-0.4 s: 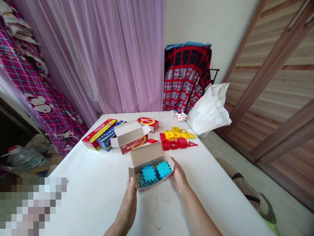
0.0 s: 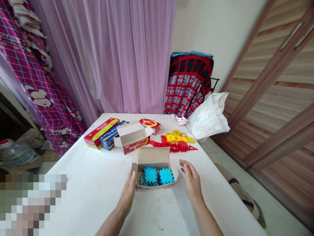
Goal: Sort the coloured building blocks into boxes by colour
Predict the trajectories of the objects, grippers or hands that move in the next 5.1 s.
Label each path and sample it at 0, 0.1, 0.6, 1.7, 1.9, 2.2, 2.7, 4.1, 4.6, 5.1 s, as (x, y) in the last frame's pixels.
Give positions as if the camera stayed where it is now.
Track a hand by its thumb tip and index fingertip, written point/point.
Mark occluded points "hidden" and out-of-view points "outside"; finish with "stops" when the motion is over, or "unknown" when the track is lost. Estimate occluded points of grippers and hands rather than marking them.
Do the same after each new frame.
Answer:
left hand: (134, 172)/(136, 163) (135, 173)/(135, 163) (140, 176)/(139, 163) (142, 178)/(142, 165) (142, 178)/(141, 165) (142, 178)/(140, 165) (142, 178)/(141, 165) (143, 170)/(139, 160) (144, 171)/(140, 157) (146, 173)/(140, 157)
right hand: (183, 163)/(178, 160) (177, 163)/(172, 161) (160, 172)/(158, 171) (155, 175)/(153, 177) (152, 178)/(152, 176) (148, 175)/(152, 175) (169, 168)/(165, 169) (170, 173)/(169, 157) (171, 175)/(167, 155) (173, 169)/(168, 161)

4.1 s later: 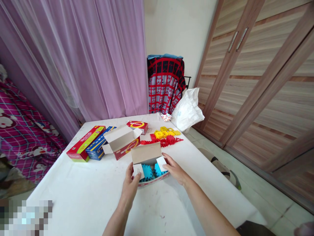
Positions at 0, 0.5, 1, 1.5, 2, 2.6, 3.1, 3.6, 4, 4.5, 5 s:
white carton with red stripes: (150, 168) (150, 170) (151, 170) (151, 170) (152, 171) (150, 173) (150, 172) (96, 178) (85, 176) (77, 179) (77, 179)
red carton with white interior: (123, 143) (123, 143) (123, 143) (123, 143) (123, 143) (123, 143) (123, 143) (123, 143) (123, 143) (124, 140) (124, 150)
left hand: (138, 170)/(132, 162) (140, 171)/(134, 159) (141, 172)/(133, 159) (139, 177)/(135, 159) (143, 176)/(144, 164) (143, 185)/(148, 169) (149, 184)/(148, 161) (91, 185)/(88, 169) (81, 178)/(72, 167) (124, 153)/(126, 147) (128, 160)/(127, 162)
right hand: (163, 166)/(160, 152) (165, 167)/(158, 151) (165, 162)/(159, 156) (162, 163)/(159, 158) (161, 173)/(156, 161) (161, 175)/(156, 164) (160, 176)/(155, 163) (164, 169)/(160, 165) (163, 170)/(159, 168) (164, 169)/(159, 170) (164, 168)/(160, 171)

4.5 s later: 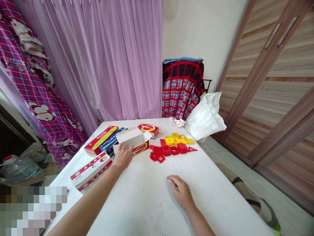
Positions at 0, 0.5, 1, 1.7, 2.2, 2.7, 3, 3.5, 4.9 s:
red carton with white interior: (133, 142) (132, 152) (135, 167) (129, 167) (129, 171) stops
red flower-shaped disc: hidden hidden hidden hidden (152, 146) (152, 146) (152, 146) (150, 145) (136, 168)
left hand: (132, 155)/(134, 149) (134, 163)/(133, 165) (136, 183)/(134, 185) (141, 181)/(142, 174) (157, 185)/(163, 178) (154, 182)/(162, 177) (155, 185)/(163, 179) (156, 184)/(163, 179) (155, 183)/(163, 177)
right hand: (170, 179)/(166, 180) (171, 179)/(167, 181) (171, 179)/(167, 181) (171, 179)/(167, 181) (176, 174)/(173, 175) (163, 151)/(160, 151) (153, 148)/(154, 145) (150, 147)/(152, 145) (144, 151)/(146, 151)

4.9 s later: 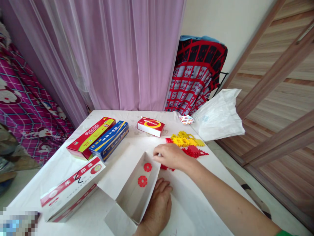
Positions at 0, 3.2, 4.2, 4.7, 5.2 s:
red carton with white interior: (132, 187) (132, 187) (133, 178) (132, 169) (130, 167)
long smooth red plastic piece: (169, 140) (130, 191) (132, 177) stops
left hand: (165, 197)/(174, 189) (169, 193)/(172, 184) (137, 218)/(139, 205) (132, 198)/(135, 187) (129, 199)/(132, 186)
right hand: (153, 157)/(155, 157) (144, 178)/(145, 180) (174, 165)/(171, 165) (175, 173)/(171, 171) (175, 174)/(173, 170)

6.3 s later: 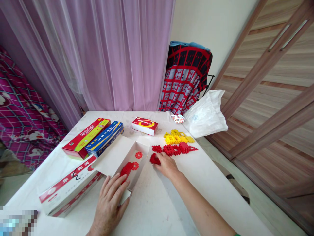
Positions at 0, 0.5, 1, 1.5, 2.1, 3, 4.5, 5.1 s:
red square toothed block: (155, 159) (154, 158) (155, 154) (127, 171) (126, 175) (126, 177) (129, 181) (129, 181)
red toothed block with hole: (157, 161) (156, 160) (156, 156) (126, 174) (125, 177) (126, 179) (129, 182) (129, 182)
left hand: (125, 193)/(129, 182) (125, 194)/(129, 182) (121, 194)/(121, 176) stops
right hand: (155, 165)/(156, 159) (155, 164)/(156, 158) (152, 161)/(155, 151) (133, 180)/(134, 164) (132, 186)/(132, 168) (137, 190)/(133, 175) (126, 172)/(130, 169) (132, 165)/(132, 162)

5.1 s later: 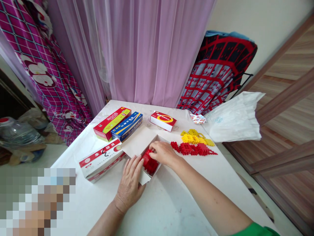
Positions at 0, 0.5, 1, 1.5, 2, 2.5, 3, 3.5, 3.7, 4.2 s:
long smooth red plastic piece: (147, 156) (144, 141) stops
right hand: (151, 153)/(150, 151) (149, 139)/(148, 137) (155, 155)/(155, 153) (152, 168)/(152, 160) (147, 167)/(149, 162) (147, 163)/(151, 159) (179, 146)/(178, 140) (174, 150)/(173, 145) stops

